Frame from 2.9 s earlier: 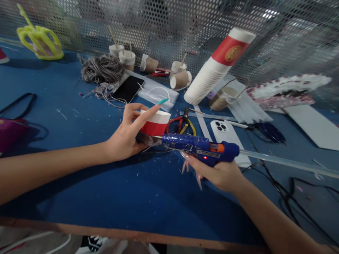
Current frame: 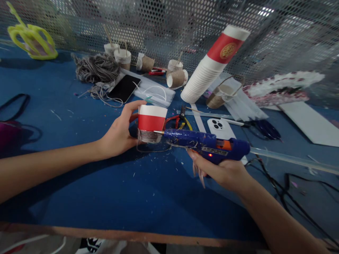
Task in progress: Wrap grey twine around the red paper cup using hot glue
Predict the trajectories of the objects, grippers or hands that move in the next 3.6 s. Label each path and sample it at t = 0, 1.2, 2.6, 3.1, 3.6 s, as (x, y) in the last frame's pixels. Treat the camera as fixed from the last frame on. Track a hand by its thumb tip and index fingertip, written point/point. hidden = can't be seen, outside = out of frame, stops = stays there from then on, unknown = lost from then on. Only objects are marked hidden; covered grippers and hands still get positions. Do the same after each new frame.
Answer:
blue hot glue gun: (210, 145) (214, 144) (219, 142) stops
left hand: (149, 140)/(147, 105) (150, 140)/(145, 105) (149, 139)/(140, 104) stops
right hand: (187, 152)/(202, 172) (193, 153)/(205, 170) (196, 153)/(210, 173) stops

